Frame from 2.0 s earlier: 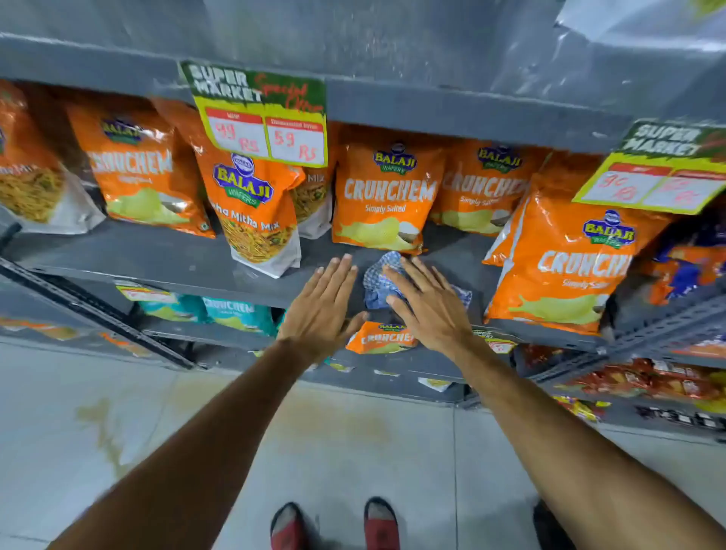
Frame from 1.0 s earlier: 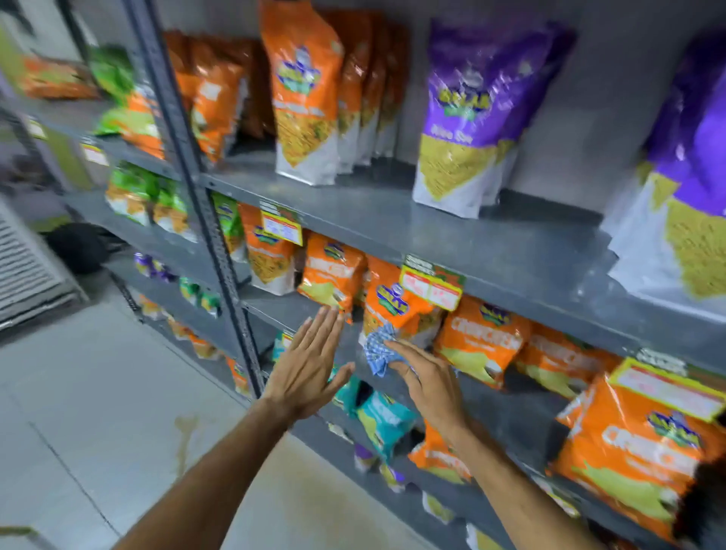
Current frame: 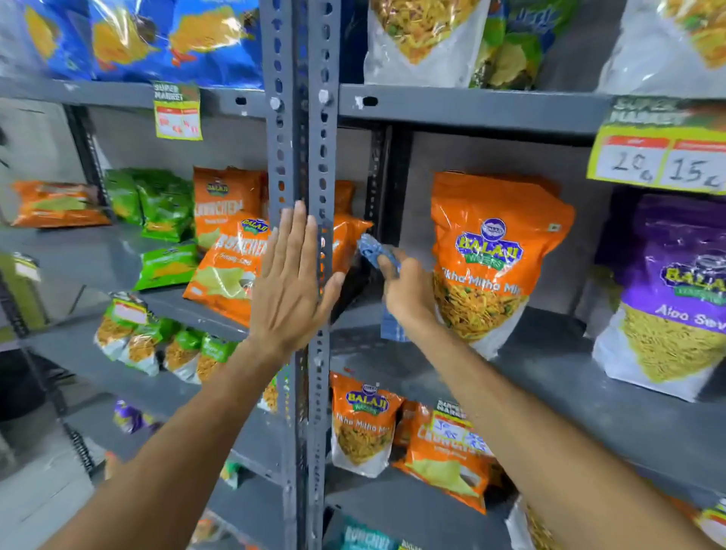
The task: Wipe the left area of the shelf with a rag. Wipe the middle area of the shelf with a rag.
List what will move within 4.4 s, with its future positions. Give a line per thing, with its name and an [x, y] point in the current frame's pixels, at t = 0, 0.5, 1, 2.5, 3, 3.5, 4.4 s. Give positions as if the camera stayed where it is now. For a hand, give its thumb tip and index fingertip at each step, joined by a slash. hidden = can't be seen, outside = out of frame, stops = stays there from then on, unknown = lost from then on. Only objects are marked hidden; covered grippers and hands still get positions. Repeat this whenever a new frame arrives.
blue checkered rag: [380, 266] [392, 295] [377, 339] [397, 308] [375, 349] [374, 359] [478, 388]
right hand: [381, 255]/[382, 250] [389, 282]/[392, 278] [364, 301]/[344, 299] [375, 286]/[377, 284] [383, 339]/[351, 336] [403, 361]/[367, 357] [504, 389]/[466, 374]

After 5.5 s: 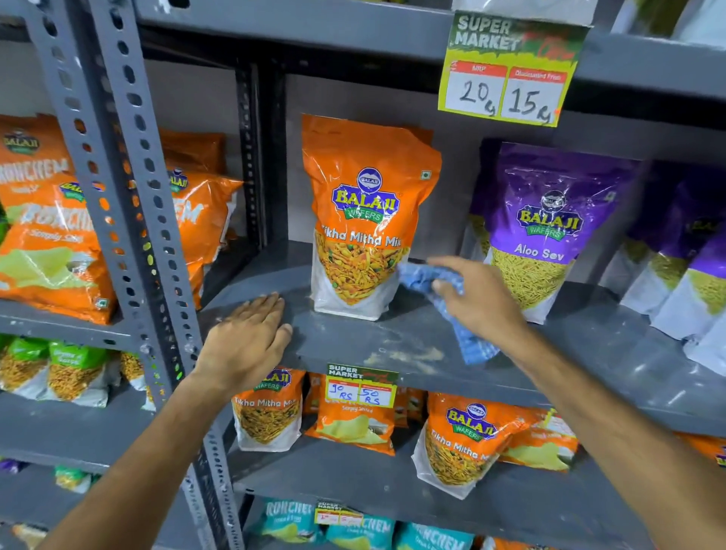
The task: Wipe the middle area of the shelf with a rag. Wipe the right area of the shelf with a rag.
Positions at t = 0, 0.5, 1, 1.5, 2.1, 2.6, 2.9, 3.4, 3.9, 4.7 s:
blue checkered rag: [448, 304] [432, 293] [426, 312] [419, 339] [397, 337] [353, 351] [454, 342] [424, 358] [426, 370] [436, 367]
left hand: [287, 324]/[278, 299] [285, 322]/[277, 298] [287, 326]/[277, 301] [286, 325]/[277, 299] [286, 325]/[277, 299] [285, 326]/[278, 299] [286, 325]/[278, 298] [286, 323]/[277, 298] [286, 324]/[277, 298] [326, 350]/[322, 310]
right hand: [438, 284]/[429, 265] [408, 258]/[405, 262] [427, 305]/[410, 293] [422, 337]/[399, 326] [381, 318]/[356, 308] [349, 330]/[316, 325] [443, 329]/[417, 321] [420, 347]/[397, 335] [421, 364]/[398, 351] [446, 364]/[414, 345]

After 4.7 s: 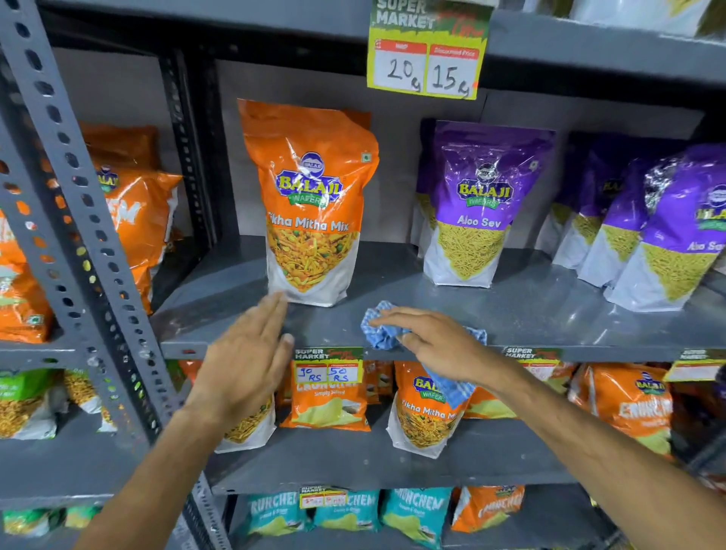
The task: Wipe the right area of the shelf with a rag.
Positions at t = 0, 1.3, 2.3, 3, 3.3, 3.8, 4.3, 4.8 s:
blue checkered rag: [397, 337] [510, 262] [563, 328] [515, 324] [538, 349] [494, 347] [555, 308] [624, 348]
left hand: [289, 335]/[281, 298] [464, 350]/[417, 285] [467, 349]/[416, 290] [464, 350]/[415, 290] [462, 350]/[415, 290] [464, 351]/[412, 291] [463, 350]/[415, 289] [514, 365]/[478, 305]
right hand: [406, 333]/[375, 320] [502, 252]/[483, 248] [548, 302]/[529, 283] [507, 305]/[488, 288] [510, 337]/[492, 322] [494, 344]/[467, 328] [552, 300]/[534, 282] [611, 329]/[592, 308]

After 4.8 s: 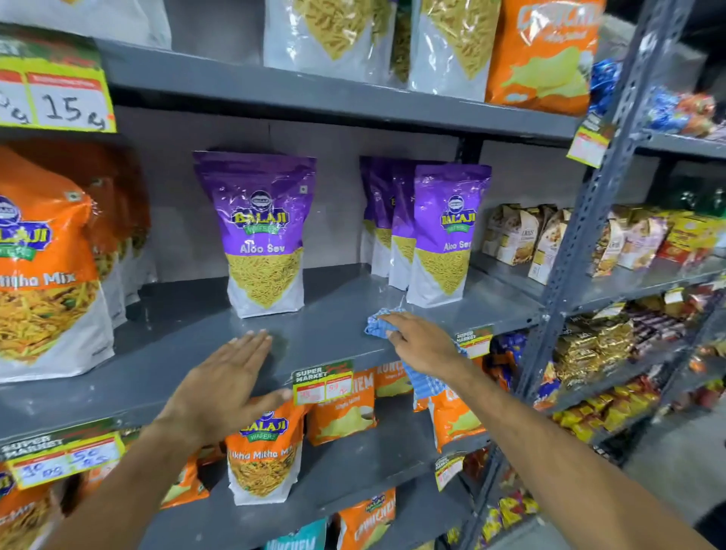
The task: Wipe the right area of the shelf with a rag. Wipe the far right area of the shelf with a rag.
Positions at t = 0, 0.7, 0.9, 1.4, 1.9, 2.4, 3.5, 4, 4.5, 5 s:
blue checkered rag: [406, 345] [501, 335] [516, 320] [461, 266] [468, 278] [492, 296] [469, 279] [475, 280] [494, 302] [499, 316]
left hand: [287, 392]/[267, 334] [450, 345]/[400, 301] [454, 339]/[397, 295] [454, 337]/[399, 290] [455, 336]/[401, 291] stops
right hand: [393, 330]/[381, 314] [491, 319]/[476, 305] [505, 293]/[491, 281] [440, 246]/[436, 249] [443, 264]/[433, 265] [487, 291]/[466, 280] [450, 260]/[443, 262] [446, 261]/[438, 263] [489, 292]/[469, 281] [490, 298]/[465, 290]

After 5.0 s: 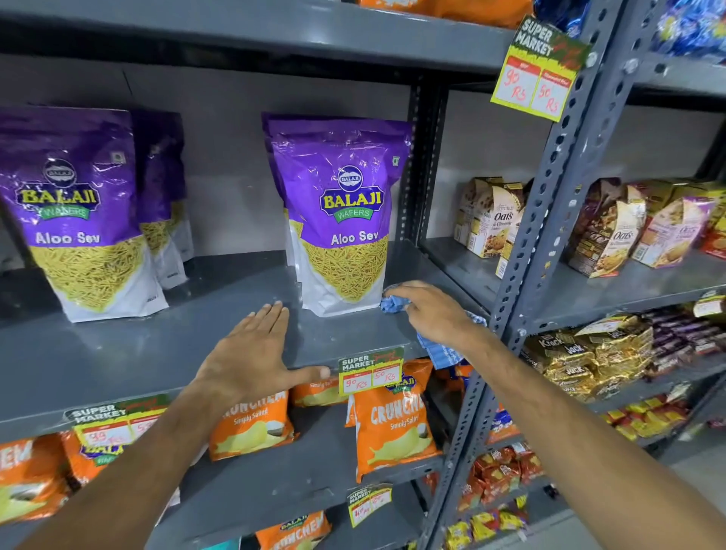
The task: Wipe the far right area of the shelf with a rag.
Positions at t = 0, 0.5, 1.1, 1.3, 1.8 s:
blue checkered rag: [427, 331] [411, 352] [222, 380] [177, 430] [263, 490]
left hand: [326, 369]/[287, 300] [324, 371]/[285, 302] [176, 428]/[130, 356] [176, 478]/[127, 408] [231, 548]/[201, 507]
right hand: [417, 306]/[388, 294] [405, 322]/[388, 303] [202, 376]/[180, 351] [195, 449]/[143, 437] [267, 494]/[239, 486]

